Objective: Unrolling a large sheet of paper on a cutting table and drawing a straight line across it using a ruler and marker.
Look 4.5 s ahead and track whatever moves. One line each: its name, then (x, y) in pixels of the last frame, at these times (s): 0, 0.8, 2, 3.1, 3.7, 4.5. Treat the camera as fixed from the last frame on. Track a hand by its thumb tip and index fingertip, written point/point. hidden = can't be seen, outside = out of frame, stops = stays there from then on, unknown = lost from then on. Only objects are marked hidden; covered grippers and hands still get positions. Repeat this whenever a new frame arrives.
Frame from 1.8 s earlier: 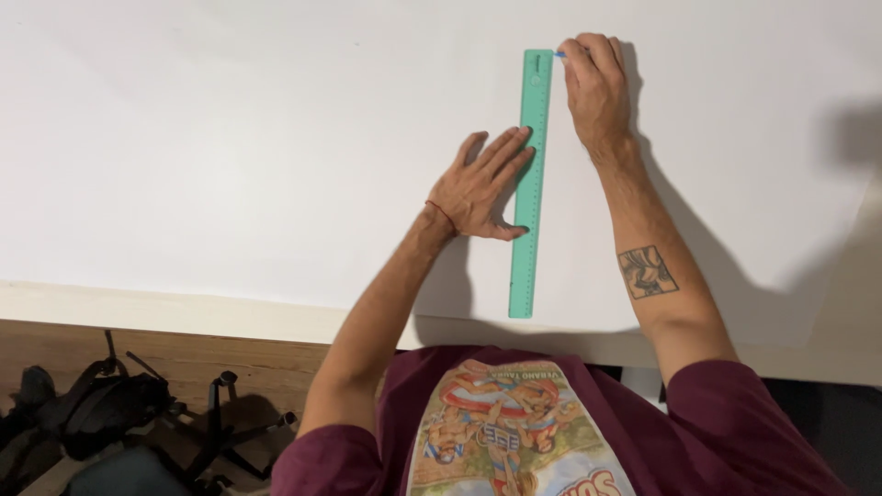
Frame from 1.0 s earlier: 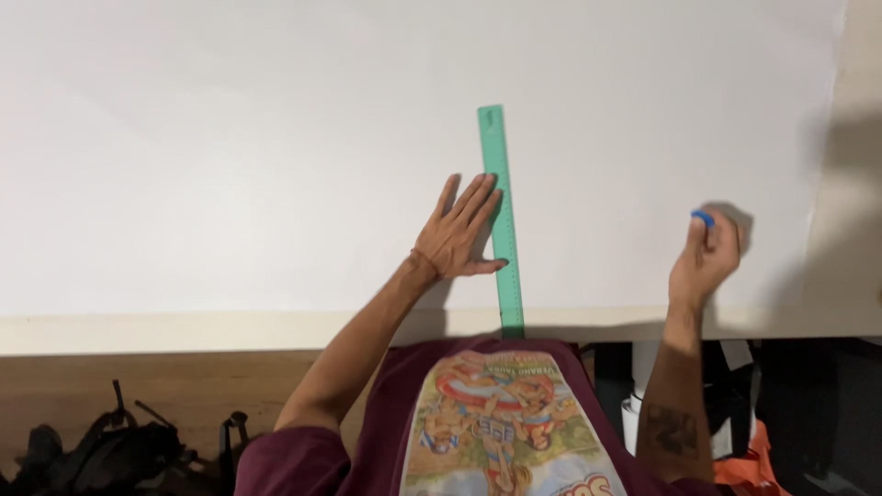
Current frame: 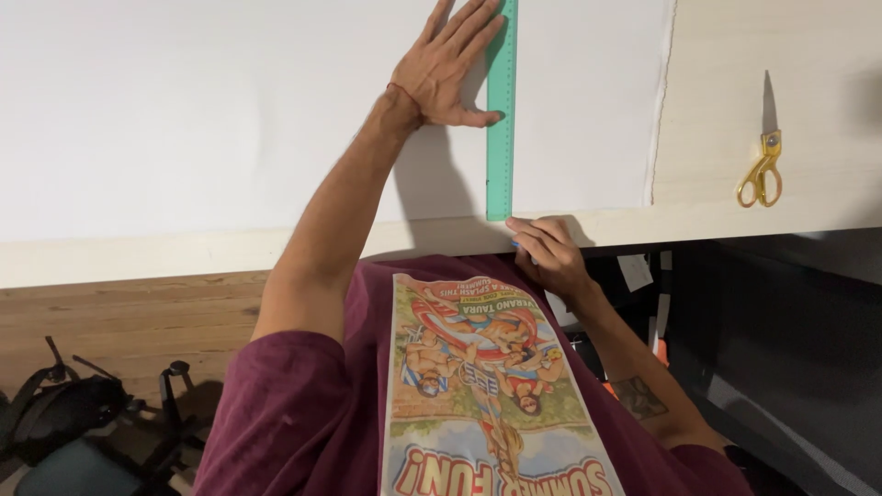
small blue chalk marker: (518, 248) (522, 249) outside outside outside outside
left hand: (504, 120)/(501, 16) (506, 127)/(499, 14) (500, 141)/(497, 41) (493, 126)/(494, 27) (488, 127)/(492, 25) (498, 127)/(489, 28)
right hand: (520, 240)/(515, 237) (519, 241)/(514, 237) outside outside outside outside

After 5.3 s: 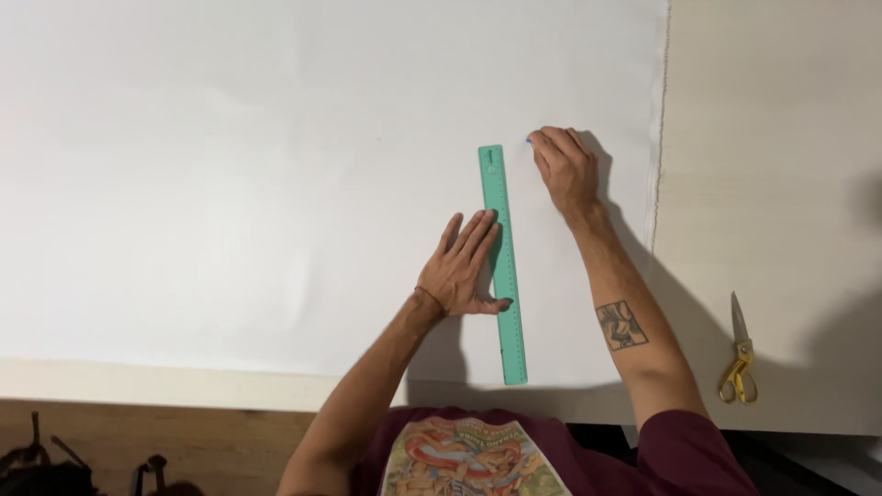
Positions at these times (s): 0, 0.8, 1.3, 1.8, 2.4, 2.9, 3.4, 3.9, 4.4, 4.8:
green plastic ruler: (503, 265) (399, 263) (375, 282) (340, 265) (113, 116) (82, 38) stops
small blue chalk marker: (531, 141) (525, 304) (472, 318) (442, 292) (225, 168) (198, 103) (193, 105) (196, 105) stops
left hand: (511, 305)/(500, 225) (405, 288)/(362, 245) (368, 317)/(337, 283) (336, 314)/(308, 274) (105, 158)/(82, 119) (59, 82)/(35, 37) (54, 79)/(28, 31) stops
right hand: (534, 140)/(529, 136) (521, 307)/(518, 299) (471, 321)/(471, 317) (439, 295)/(437, 285) (222, 172)/(225, 167) (192, 106)/(194, 102) (186, 105)/(193, 107) (190, 104)/(194, 104) stops

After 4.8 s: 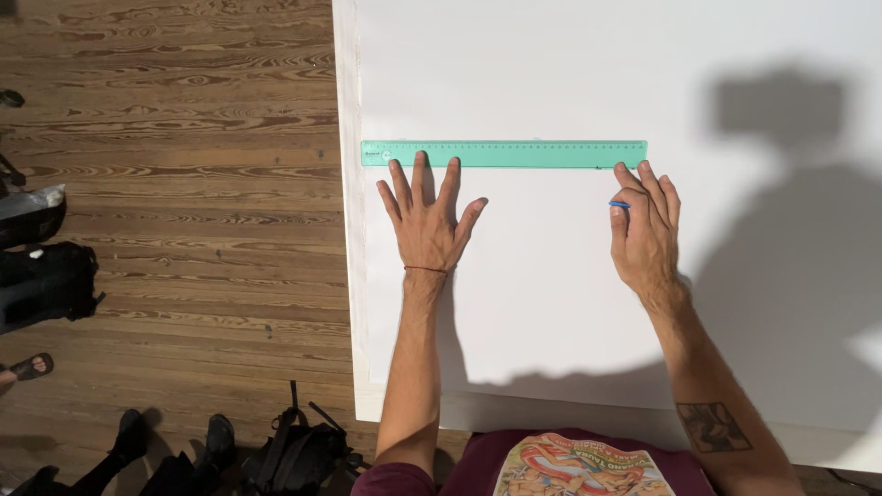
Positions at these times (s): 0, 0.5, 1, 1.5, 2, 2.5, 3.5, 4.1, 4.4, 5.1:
green plastic ruler: (504, 154) (504, 154) (500, 154) (493, 151) (495, 151) (580, 185) (671, 159) stops
small blue chalk marker: (620, 205) (622, 198) (543, 137) (482, 136) (324, 166) (679, 242) (783, 207) (782, 173) (731, 142) (537, 138)
left hand: (487, 202)/(457, 160) (487, 202)/(457, 160) (487, 203)/(455, 160) (489, 206)/(453, 157) (479, 208)/(451, 158) (560, 247)/(536, 195) (643, 231)/(619, 170) (639, 230)/(618, 169) (640, 231)/(616, 169) (634, 231)/(610, 173)
right hand: (613, 204)/(615, 202) (617, 199)/(617, 193) (544, 140)/(541, 133) (482, 136)/(482, 139) (333, 163)/(335, 171) (672, 240)/(672, 238) (779, 207)/(777, 203) (779, 176)/(779, 169) (728, 143)/(728, 138) (529, 141)/(533, 142)

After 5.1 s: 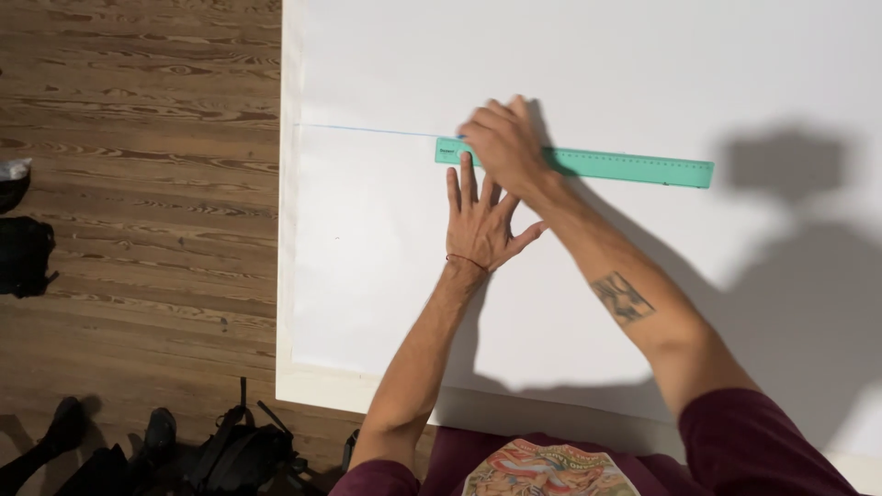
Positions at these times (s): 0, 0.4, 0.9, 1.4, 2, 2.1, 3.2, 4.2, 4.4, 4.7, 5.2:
green plastic ruler: (573, 163) (581, 165) (689, 214) (758, 189) (757, 185) (759, 186) (758, 186) (756, 188) (758, 187) (757, 187) (766, 185)
small blue chalk marker: (464, 135) (498, 266) (748, 328) (859, 242) (860, 241) (863, 241) (864, 238) (820, 179) (811, 177) (718, 167) (753, 162)
left hand: (547, 227)/(528, 173) (554, 229)/(538, 172) (645, 269)/(636, 213) (710, 254)/(702, 195) (709, 252)/(702, 191) stops
right hand: (457, 137)/(461, 139) (490, 262)/(488, 250) (743, 325)/(743, 321) (854, 241)/(857, 240) (857, 239)/(852, 237) (861, 238)/(856, 237) (863, 237)/(858, 236) (820, 180)/(822, 176) (815, 179)/(814, 175) (719, 169)/(719, 167) (744, 169)/(753, 154)

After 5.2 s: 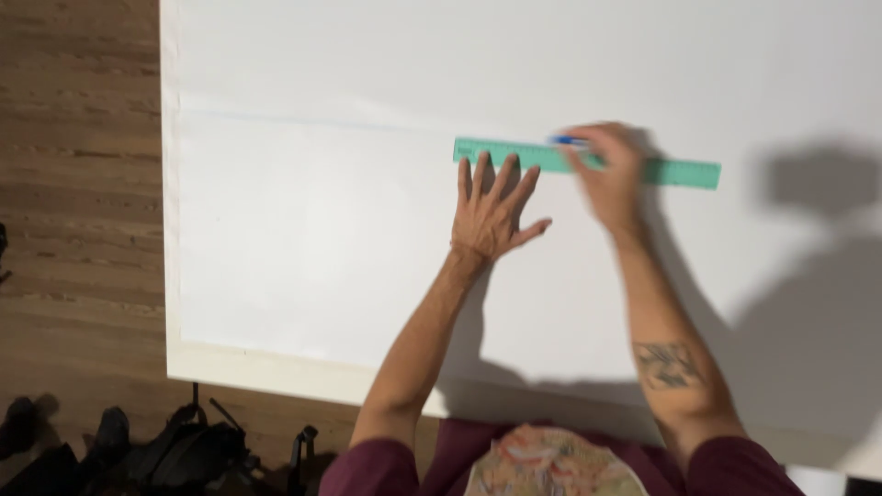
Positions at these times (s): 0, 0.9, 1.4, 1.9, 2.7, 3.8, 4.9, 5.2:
green plastic ruler: (587, 163) (654, 191) (645, 196) (655, 185) (658, 181) (647, 182) (617, 188) (630, 208)
small blue chalk marker: (566, 141) (749, 243) (755, 242) (768, 235) (775, 230) (748, 170) (706, 335) (702, 292)
left hand: (551, 222)/(539, 169) (622, 255)/(605, 197) (611, 256)/(593, 202) (622, 246)/(601, 192) (624, 240)/(602, 189) (611, 243)/(592, 189) (586, 240)/(569, 194) (601, 265)/(582, 213)
right hand: (560, 147)/(565, 133) (741, 241)/(745, 237) (750, 240)/(751, 240) (764, 233)/(765, 233) (772, 228)/(772, 229) (750, 168)/(748, 167) (699, 335)/(700, 327) (697, 292)/(698, 285)

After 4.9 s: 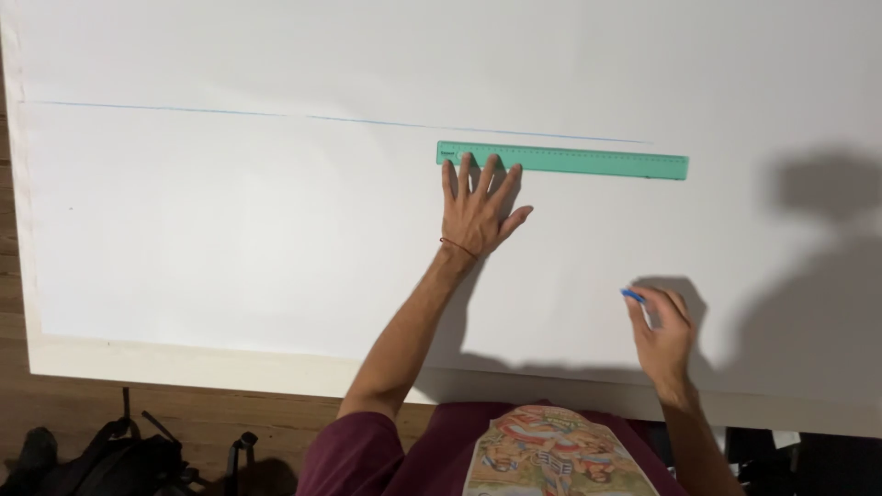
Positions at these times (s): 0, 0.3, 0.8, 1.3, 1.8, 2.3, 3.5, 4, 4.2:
green plastic ruler: (562, 160) (573, 180) (564, 170) (561, 170) (557, 169) (556, 170) (562, 172) (626, 176) (630, 174)
small blue chalk marker: (633, 296) (632, 258) (646, 203) (644, 204) (630, 152) (617, 156) (563, 104) (702, 160) (664, 155)
left hand: (533, 209)/(519, 165) (546, 233)/(530, 184) (537, 227)/(519, 175) (531, 229)/(515, 176) (530, 229)/(514, 178) (530, 229)/(515, 177) (534, 229)/(518, 179) (602, 240)/(579, 182) (601, 240)/(584, 181)
right hand: (627, 296)/(629, 289) (627, 258)/(629, 252) (642, 203)/(644, 201) (638, 204)/(640, 201) (629, 152)/(625, 148) (618, 155)/(614, 153) (562, 104)/(561, 99) (701, 161)/(702, 155) (658, 158)/(660, 147)

